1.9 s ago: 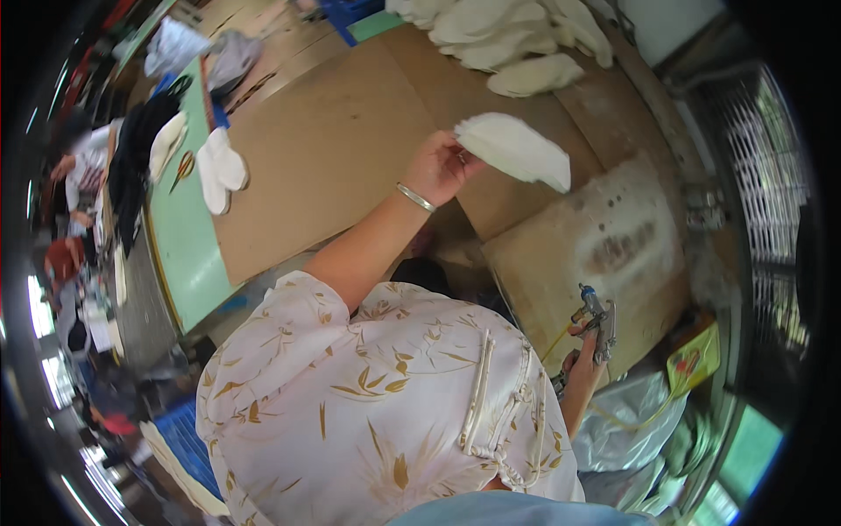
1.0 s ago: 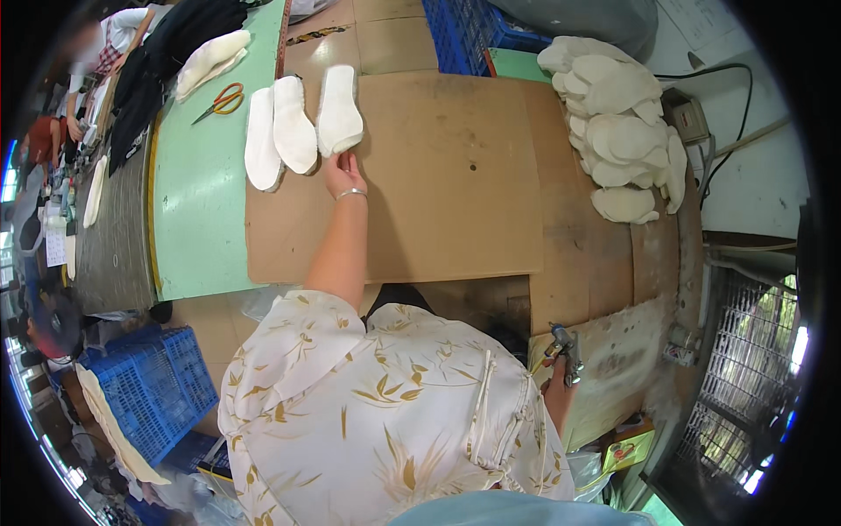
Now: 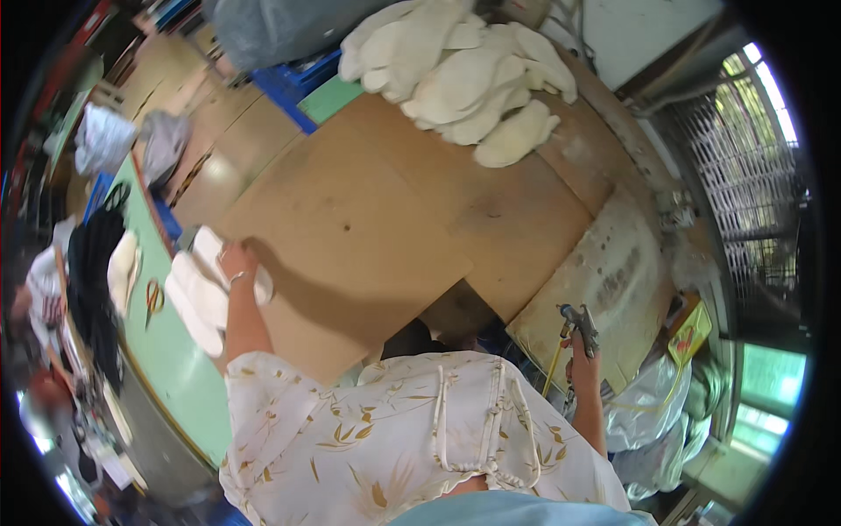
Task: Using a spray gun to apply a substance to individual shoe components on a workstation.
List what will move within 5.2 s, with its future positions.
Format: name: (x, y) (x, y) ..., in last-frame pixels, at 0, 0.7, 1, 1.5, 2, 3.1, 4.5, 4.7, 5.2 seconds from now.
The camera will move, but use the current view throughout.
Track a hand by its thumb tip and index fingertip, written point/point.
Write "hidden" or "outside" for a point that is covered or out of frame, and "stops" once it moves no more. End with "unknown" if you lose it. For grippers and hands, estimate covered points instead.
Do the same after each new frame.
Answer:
metal spray gun with blue nozzle: (581, 327) (579, 345) (582, 359) (598, 375) (609, 372) (608, 362) (605, 391) (602, 405) (641, 385)
white fabric insole: (420, 42) (428, 38) (447, 24) (558, 163) (539, 242) (550, 235) (649, 232) (664, 254) (631, 284)
left hand: (247, 248)/(242, 246) (398, 81)/(375, 77) (400, 41)/(401, 38) (511, 184)/(506, 173) (498, 250)/(484, 235) (525, 181)/(523, 184) (625, 216)/(621, 200) (645, 243)/(643, 228) (590, 302)/(581, 303)
right hand: (578, 336)/(572, 336) (573, 354)/(569, 352) (576, 366)/(565, 371) (594, 381)/(585, 381) (607, 379)/(601, 375) (604, 370)/(600, 363) (601, 394)/(592, 393) (597, 408)/(587, 406) (632, 390)/(625, 387)

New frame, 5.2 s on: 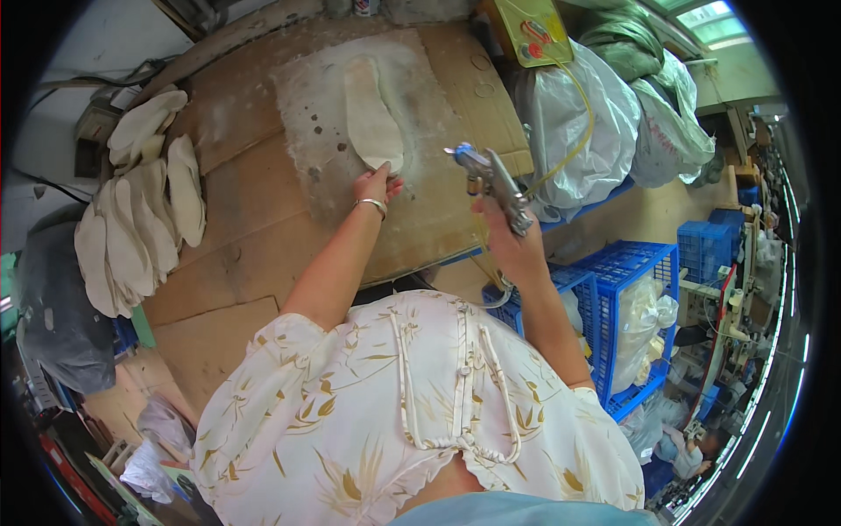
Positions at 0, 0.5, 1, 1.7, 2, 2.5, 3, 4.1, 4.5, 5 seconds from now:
metal spray gun with blue nozzle: (494, 183) (454, 152) (457, 138) (458, 145) (457, 156) (460, 150) (471, 160) (486, 218) (481, 201) (457, 163)
left hand: (387, 163)/(388, 170) (388, 170)/(391, 175) (384, 167)/(382, 175) (385, 170)/(386, 178) (385, 171)/(386, 178) (384, 174)/(386, 180) stops
right hand: (485, 207)/(482, 206) (447, 173)/(453, 174) (448, 156)/(458, 162) (449, 165)/(462, 171) (449, 176)/(460, 181) (451, 168)/(464, 175) (465, 180)/(474, 185) (484, 240)/(488, 239) (477, 220)/(484, 219) (451, 186)/(461, 186)

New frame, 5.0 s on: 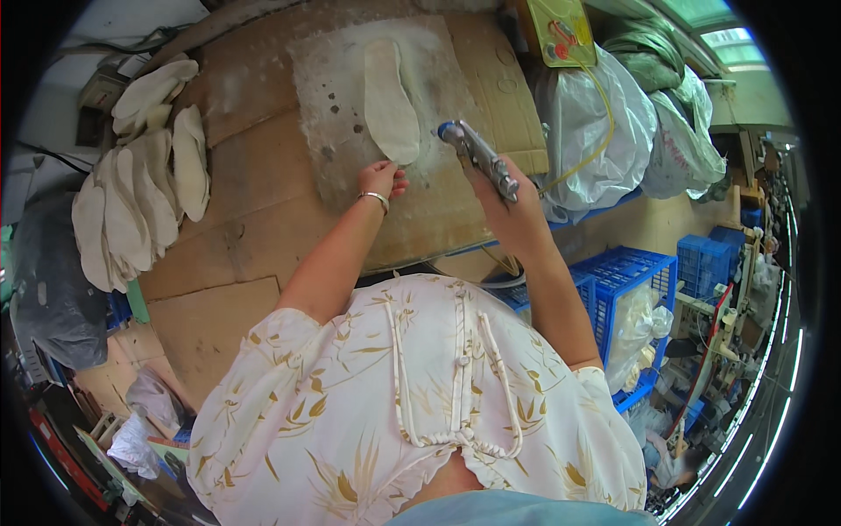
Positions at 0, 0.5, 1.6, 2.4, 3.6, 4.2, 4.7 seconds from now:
metal spray gun with blue nozzle: (481, 156) (507, 169) (376, 238) (365, 263) (437, 212) (463, 209) (479, 222)
white fabric insole: (389, 104) (365, 109) (216, 413) (198, 416) (208, 406) stops
white fabric insole: (126, 216) (126, 216) (126, 216) (126, 216) (126, 216) (123, 190) (301, 74)
left hand: (395, 163)/(396, 164) (360, 134)/(361, 130) (223, 394)/(222, 394) (209, 407)/(207, 407) (200, 260)/(203, 260) (124, 201)/(125, 201) (316, 82)/(309, 73)
right hand: (473, 179)/(483, 180) (513, 188)/(501, 192) (388, 246)/(387, 241) (373, 272)/(375, 267) (444, 227)/(442, 234) (464, 226)/(461, 232) (476, 240)/(474, 243)

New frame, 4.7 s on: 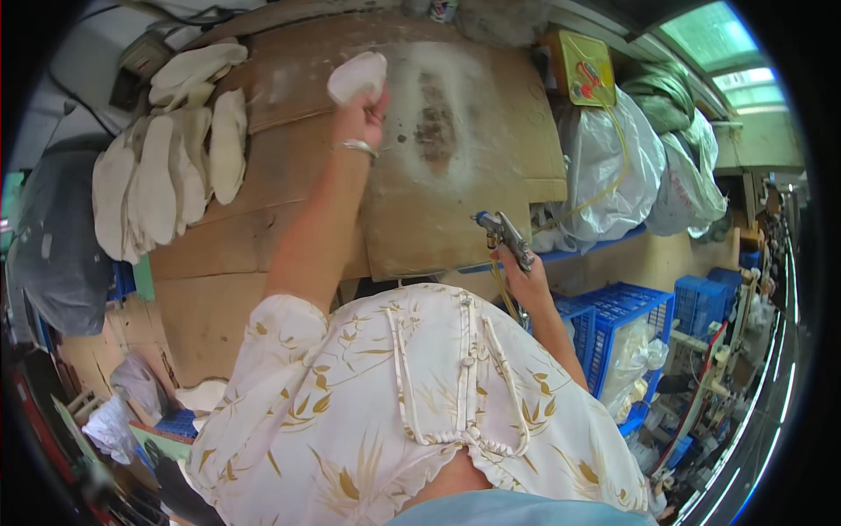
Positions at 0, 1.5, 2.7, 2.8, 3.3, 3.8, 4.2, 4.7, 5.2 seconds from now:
metal spray gun with blue nozzle: (505, 237) (556, 222) (542, 180) (539, 186) (542, 187) (542, 199) (538, 215) (545, 237) (548, 240)
white fabric insole: (357, 79) (447, 122) stops
left hand: (369, 88)/(362, 79) (440, 170)/(435, 172) (444, 182)/(443, 186) stops
right hand: (501, 252)/(497, 257) (551, 237)/(541, 237) (532, 201)/(535, 201) (534, 202)/(537, 203) (537, 205)/(540, 206) (535, 217)/(539, 219) (537, 231)/(540, 230) (538, 258)/(543, 253) (542, 263)/(545, 259)

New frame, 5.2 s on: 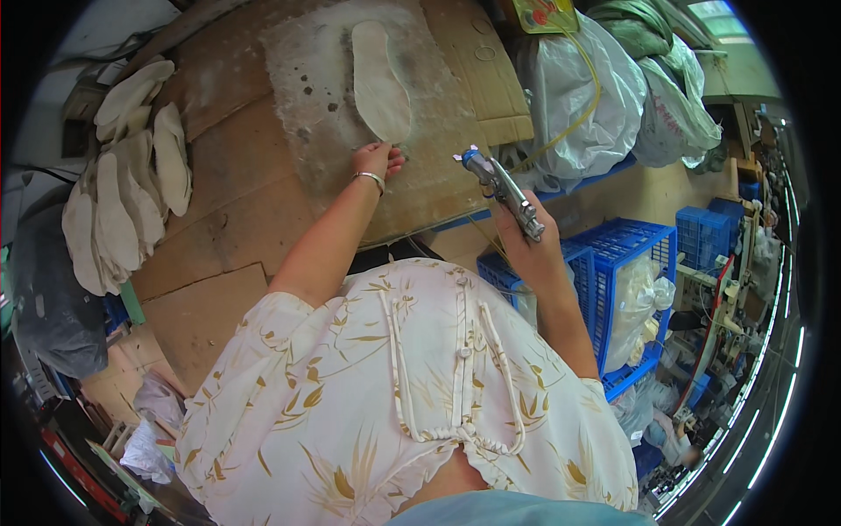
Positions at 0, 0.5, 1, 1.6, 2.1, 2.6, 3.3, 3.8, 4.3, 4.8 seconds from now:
metal spray gun with blue nozzle: (502, 188) (499, 213) (506, 180) (505, 126) (470, 142) (383, 153) (365, 166) (378, 158) (408, 173) (420, 182)
white fabric insole: (380, 84) (380, 84) (381, 84) (372, 78) (202, 150) (141, 359) (199, 373) (192, 375) stops
left hand: (389, 143)/(390, 147) (388, 144)/(390, 147) (389, 145)/(390, 147) (385, 128)/(387, 129) (202, 181)/(204, 175) (141, 382)/(140, 382) (224, 365)/(223, 364) (202, 286)/(205, 284) (186, 183)/(187, 190) (156, 163)/(154, 155)
right hand: (497, 216)/(502, 210) (498, 233)/(503, 227) (503, 205)/(506, 201) (500, 152)/(498, 148) (475, 157)/(465, 149) (395, 164)/(389, 161) (374, 175)/(373, 173) (391, 167)/(390, 165) (409, 187)/(406, 184) (419, 197)/(418, 198)

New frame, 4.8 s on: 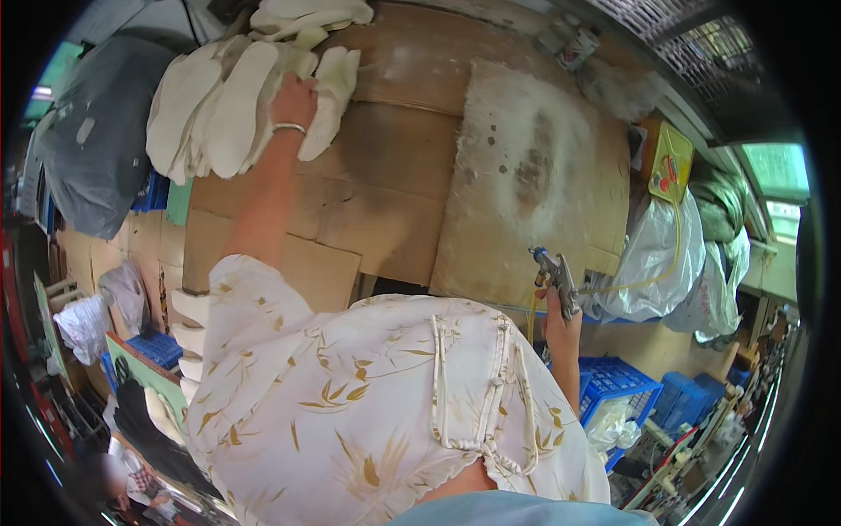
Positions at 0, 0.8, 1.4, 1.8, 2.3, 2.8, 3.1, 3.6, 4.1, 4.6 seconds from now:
metal spray gun with blue nozzle: (556, 279) (588, 312) (592, 292) (613, 273) (618, 266) (613, 276) (609, 283) (615, 275) (604, 283) (598, 297)
white fabric insole: (328, 101) (543, 121) (528, 167) stops
left hand: (311, 93)/(312, 85) (522, 150)/(513, 140) (509, 216)/(506, 220) (508, 219)/(507, 222) stops
right hand: (552, 290)/(545, 288) (579, 323)/(573, 321) (588, 310)/(589, 300) (606, 286)/(605, 285) (613, 277)/(609, 279) (604, 288)/(603, 289) (603, 295)/(602, 297) (605, 289)/(604, 290) (596, 297)/(595, 298) (589, 315)/(592, 313)

